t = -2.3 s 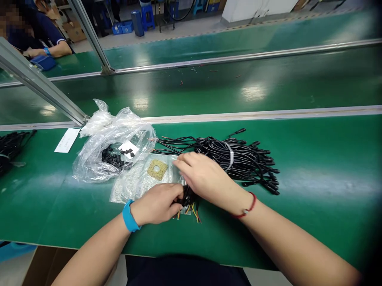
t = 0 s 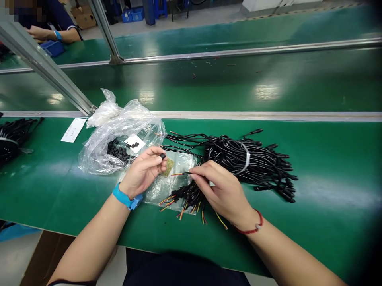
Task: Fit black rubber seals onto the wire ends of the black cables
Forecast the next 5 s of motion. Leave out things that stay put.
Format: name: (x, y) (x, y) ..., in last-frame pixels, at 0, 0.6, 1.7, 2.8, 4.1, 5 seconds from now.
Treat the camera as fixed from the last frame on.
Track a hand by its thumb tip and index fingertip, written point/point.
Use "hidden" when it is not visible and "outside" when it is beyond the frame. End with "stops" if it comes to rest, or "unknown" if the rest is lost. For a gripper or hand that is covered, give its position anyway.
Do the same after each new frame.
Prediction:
black cable with coloured wire ends: (187, 173) (195, 169) (196, 169) (191, 173) (195, 175) (192, 177)
small black rubber seal: (162, 156) (175, 164) (176, 166) (183, 173) (189, 174) (190, 177)
left hand: (163, 159)/(163, 154) (175, 162)/(178, 162) (175, 164)/(180, 163) (183, 174)/(183, 171) (190, 179)/(187, 175) (190, 179)/(191, 176)
right hand: (195, 174)/(189, 174) (203, 170)/(198, 173) (204, 172)/(198, 175) (198, 175)/(194, 179) (201, 176)/(197, 182) (197, 175)/(195, 182)

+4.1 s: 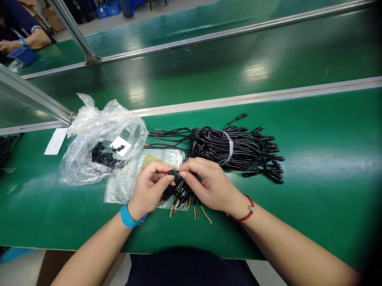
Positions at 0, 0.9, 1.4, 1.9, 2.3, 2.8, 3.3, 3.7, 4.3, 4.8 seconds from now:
black cable with coloured wire ends: (178, 172) (177, 174) (177, 172) (176, 177) (179, 192) hidden hidden hidden hidden hidden
black cable with coloured wire ends: hidden hidden hidden hidden (161, 147) (159, 149) (160, 166) (161, 163) (167, 161) (172, 158)
small black rubber seal: hidden hidden hidden hidden hidden (121, 148) (126, 149) (132, 150) (143, 155) (153, 160)
left hand: (174, 176)/(171, 173) (176, 177)/(176, 174) (173, 175)/(173, 173) (172, 182)/(174, 179) (186, 221)/(186, 200) (119, 152)/(121, 150) (127, 152)/(128, 144) (133, 153)/(136, 149) (144, 156)/(146, 151) (153, 161)/(155, 157)
right hand: (183, 172)/(181, 179) (181, 172)/(180, 179) (183, 171)/(177, 175) (185, 178)/(177, 180) (172, 150)/(172, 152) (166, 146)/(162, 145) (170, 170)/(166, 171) (172, 165)/(165, 165) (175, 163)/(169, 163) (178, 160)/(176, 164)

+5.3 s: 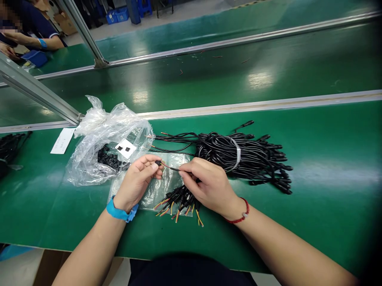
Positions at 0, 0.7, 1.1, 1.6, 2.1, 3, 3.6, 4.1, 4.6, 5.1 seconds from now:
black cable with coloured wire ends: (176, 169) (177, 170) (177, 171) (176, 175) (177, 179) (178, 176) (180, 175) (178, 180) hidden hidden
small black rubber seal: (158, 163) (158, 164) (162, 169) (168, 175) (174, 179) (173, 176) (175, 175) (175, 180) hidden hidden
left hand: (159, 164)/(161, 160) (159, 166)/(161, 160) (163, 170)/(166, 166) (171, 179)/(170, 175) (176, 182)/(176, 180) (175, 180)/(173, 177) (174, 179)/(172, 176) (174, 188)/(174, 169) (120, 158)/(122, 154) (126, 153)/(128, 148)
right hand: (183, 171)/(179, 173) (184, 173)/(181, 175) (183, 173)/(180, 176) (183, 176)/(181, 182) (182, 177)/(183, 186) (182, 176)/(181, 183) (185, 173)/(181, 179) (186, 180)/(181, 184) (174, 158)/(173, 160) (163, 151)/(163, 153)

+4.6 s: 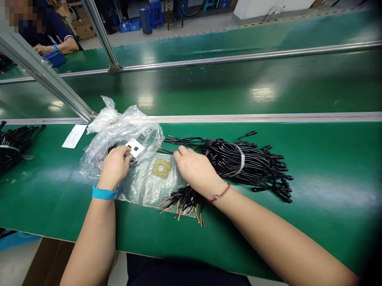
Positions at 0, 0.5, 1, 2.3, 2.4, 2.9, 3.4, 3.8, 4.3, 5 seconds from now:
black cable with coloured wire ends: (170, 153) (164, 149) (170, 170) (185, 167) (185, 167) (185, 166) (183, 172) (185, 177) (186, 172) (184, 177)
small black rubber seal: (136, 149) (136, 148) (135, 148) (164, 160) (166, 162) (168, 164) (176, 172) (181, 176) (179, 171) (183, 177)
left hand: (129, 156)/(131, 152) (135, 152)/(137, 148) (137, 151)/(140, 144) (165, 163)/(167, 157) (167, 165)/(169, 159) (168, 168)/(171, 162) (176, 171)/(180, 175) (181, 181)/(185, 175) (178, 175)/(179, 168) (183, 180)/(183, 179)
right hand: (182, 160)/(180, 162) (171, 153)/(170, 155) (177, 169)/(170, 167) (192, 169)/(186, 170) (193, 169)/(186, 170) (194, 168)/(187, 170) (190, 175)/(185, 175) (191, 175)/(189, 183) (189, 174)/(183, 175) (189, 176)/(186, 183)

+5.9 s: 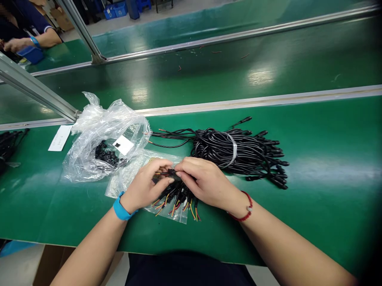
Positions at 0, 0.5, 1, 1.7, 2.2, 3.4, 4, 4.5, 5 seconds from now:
black cable with coloured wire ends: (175, 172) (182, 191) hidden hidden hidden hidden hidden hidden hidden
black cable with coloured wire ends: (170, 146) (160, 145) (161, 153) (163, 162) (167, 165) (164, 168) (173, 164) stops
small black rubber seal: hidden hidden hidden (123, 144) (151, 156) (159, 168) (157, 163) (162, 164) (168, 165)
left hand: (171, 178)/(172, 169) (179, 212)/(181, 206) (116, 148)/(119, 141) (123, 148)/(128, 139) (151, 157)/(152, 153) (160, 171)/(160, 164) (158, 165)/(158, 160) (163, 162)/(163, 161) (166, 168)/(164, 164)
right hand: (180, 172)/(176, 176) (168, 152)/(166, 154) (169, 155)/(163, 154) (168, 161)/(171, 165) (174, 164)/(173, 167) (169, 170)/(167, 179) (178, 165)/(174, 167) (178, 165)/(172, 162) (178, 167)/(175, 172)

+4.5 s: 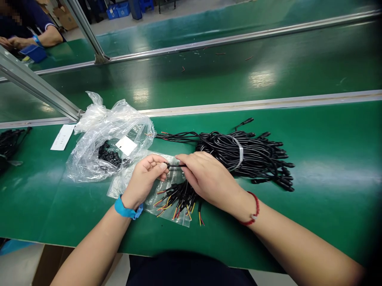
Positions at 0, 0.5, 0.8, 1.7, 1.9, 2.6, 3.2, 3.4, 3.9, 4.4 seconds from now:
black cable with coloured wire ends: (177, 165) (177, 167) (179, 170) (181, 168) (180, 170) (183, 172) (183, 166) (183, 169) (184, 169) (187, 186)
small black rubber seal: (167, 165) (173, 167) (175, 170) (175, 167) (174, 170) (178, 171) (176, 167) (179, 169) (181, 169) hidden
left hand: (168, 164)/(167, 163) (171, 169)/(169, 166) (173, 174)/(174, 172) (175, 172)/(175, 167) (174, 173)/(173, 168) (178, 175)/(177, 172) (176, 169)/(175, 166) (179, 172)/(178, 168) (180, 175)/(181, 166) (183, 192)/(184, 192)
right hand: (184, 167)/(177, 164) (183, 169)/(180, 174) (185, 170)/(181, 177) (185, 170)/(180, 169) (188, 169)/(181, 173) (190, 171)/(185, 177) (190, 166)/(184, 164) (192, 167)/(185, 171) (191, 168)/(186, 170) (188, 154)/(181, 150)

